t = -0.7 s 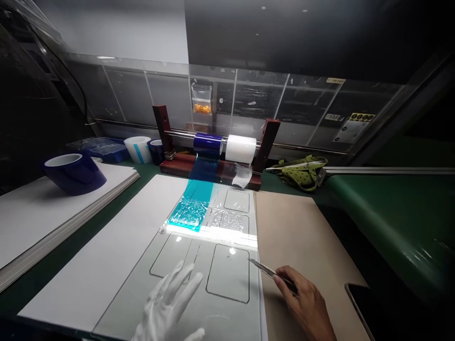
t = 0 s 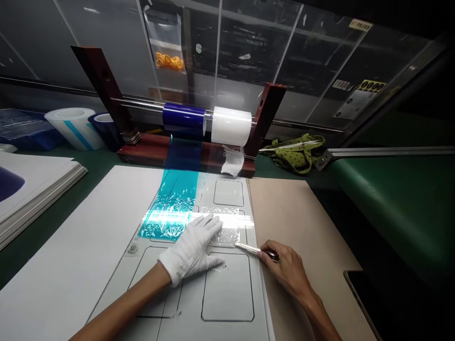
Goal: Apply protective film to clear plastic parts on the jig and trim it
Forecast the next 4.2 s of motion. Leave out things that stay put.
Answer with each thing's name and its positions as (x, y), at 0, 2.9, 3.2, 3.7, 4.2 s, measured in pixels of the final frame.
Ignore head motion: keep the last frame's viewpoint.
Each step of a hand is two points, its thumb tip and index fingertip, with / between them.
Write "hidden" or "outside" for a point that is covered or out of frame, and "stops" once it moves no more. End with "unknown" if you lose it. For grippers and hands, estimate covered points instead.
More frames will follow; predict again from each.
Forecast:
white-handled craft knife: (257, 251) (291, 280) stops

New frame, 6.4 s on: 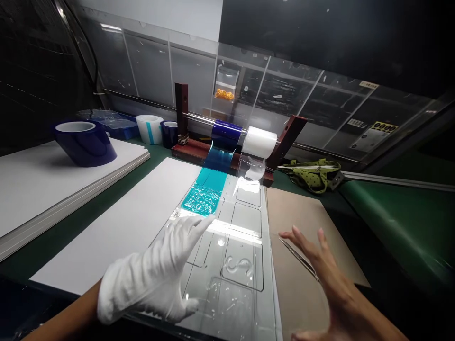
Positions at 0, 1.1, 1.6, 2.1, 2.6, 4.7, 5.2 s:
white-handled craft knife: (300, 259) (299, 255) outside outside outside (325, 298) (325, 298)
clear rectangular plastic cover: (199, 265) hidden (226, 327) outside outside (240, 256) (236, 256)
clear rectangular plastic cover: (284, 287) (281, 216) stops
S-shaped clear plastic sprue: (239, 266) (264, 204) stops
right hand: (288, 308)/(299, 232) (291, 242)/(294, 246) outside outside outside (244, 272)/(251, 228) (242, 271)/(248, 226)

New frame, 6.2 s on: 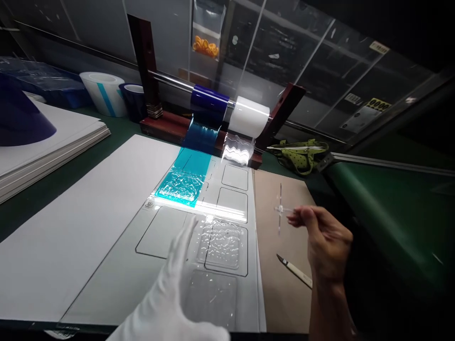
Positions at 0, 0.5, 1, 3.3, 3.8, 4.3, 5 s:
white-handled craft knife: (300, 275) (300, 275) (300, 275) (300, 275) (303, 274) outside outside
clear rectangular plastic cover: (313, 220) (241, 286) (230, 286) (254, 301) (242, 310) (232, 317) (244, 335)
S-shaped clear plastic sprue: (282, 209) (296, 301) (282, 291) outside hidden hidden hidden
left hand: (206, 280)/(187, 225) (257, 339)/(265, 255) (254, 321)/(265, 253) outside/(308, 278) unknown
right hand: (301, 209)/(293, 212) (368, 327)/(320, 289) (303, 307)/(288, 314) outside (299, 271)/(300, 268) outside outside

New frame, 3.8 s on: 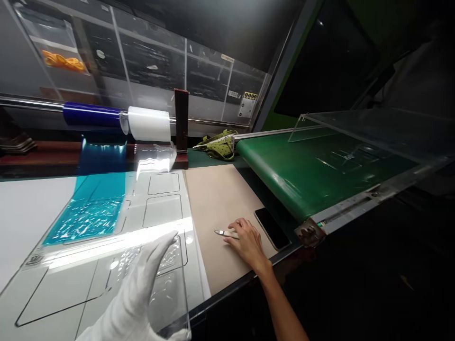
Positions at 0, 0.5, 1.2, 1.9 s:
white-handled craft knife: (232, 234) (211, 285) (214, 299) (227, 288)
clear rectangular plastic cover: (165, 295) (160, 309) (176, 314) (190, 303)
right hand: (227, 234)/(228, 231) (205, 286)/(193, 308) outside/(201, 319) outside/(223, 305)

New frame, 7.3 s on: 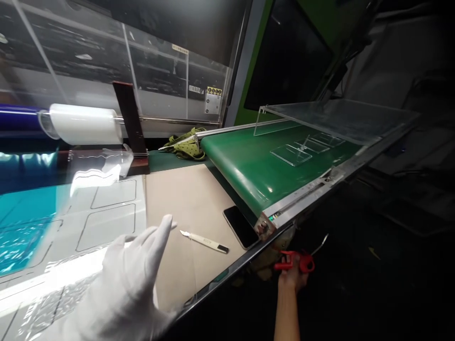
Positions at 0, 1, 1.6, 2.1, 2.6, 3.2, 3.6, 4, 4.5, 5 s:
white-handled craft knife: (205, 242) (205, 242) hidden hidden hidden (191, 238) (178, 245) (68, 306) (108, 286) (176, 252)
clear rectangular plastic cover: hidden (105, 297) (105, 241) (112, 229) (114, 232) (109, 228) stops
right hand: (302, 254)/(304, 245) (97, 298)/(75, 249) (101, 250)/(79, 203) (105, 232)/(90, 193) (111, 236)/(98, 193) (182, 227)/(191, 223) (173, 247)/(177, 250) (61, 312)/(46, 330) (99, 294)/(93, 310) (155, 257)/(165, 266)

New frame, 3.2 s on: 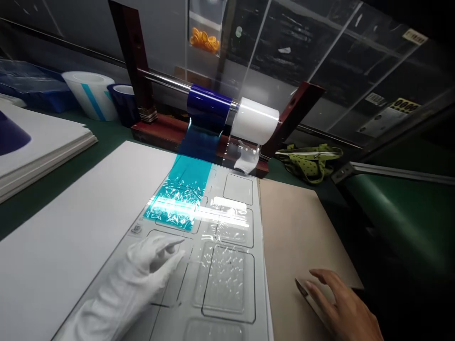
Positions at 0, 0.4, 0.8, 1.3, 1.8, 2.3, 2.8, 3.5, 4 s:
white-handled craft knife: (316, 305) (310, 310) (237, 321) (258, 320) outside (241, 241) (259, 244) (264, 254) (217, 230)
left hand: (183, 254)/(182, 240) outside/(183, 320) outside/(184, 321) outside/(188, 313) (159, 312)/(180, 288) (173, 270)/(205, 242) (172, 269)/(206, 243) (187, 237)/(187, 201) (183, 242)/(189, 199)
right hand: (308, 281)/(309, 275) (305, 311)/(297, 306) (219, 308)/(210, 318) (240, 310)/(235, 325) (298, 321)/(297, 332) (228, 237)/(227, 243) (246, 239)/(245, 247) (240, 240)/(239, 245) (204, 224)/(204, 230)

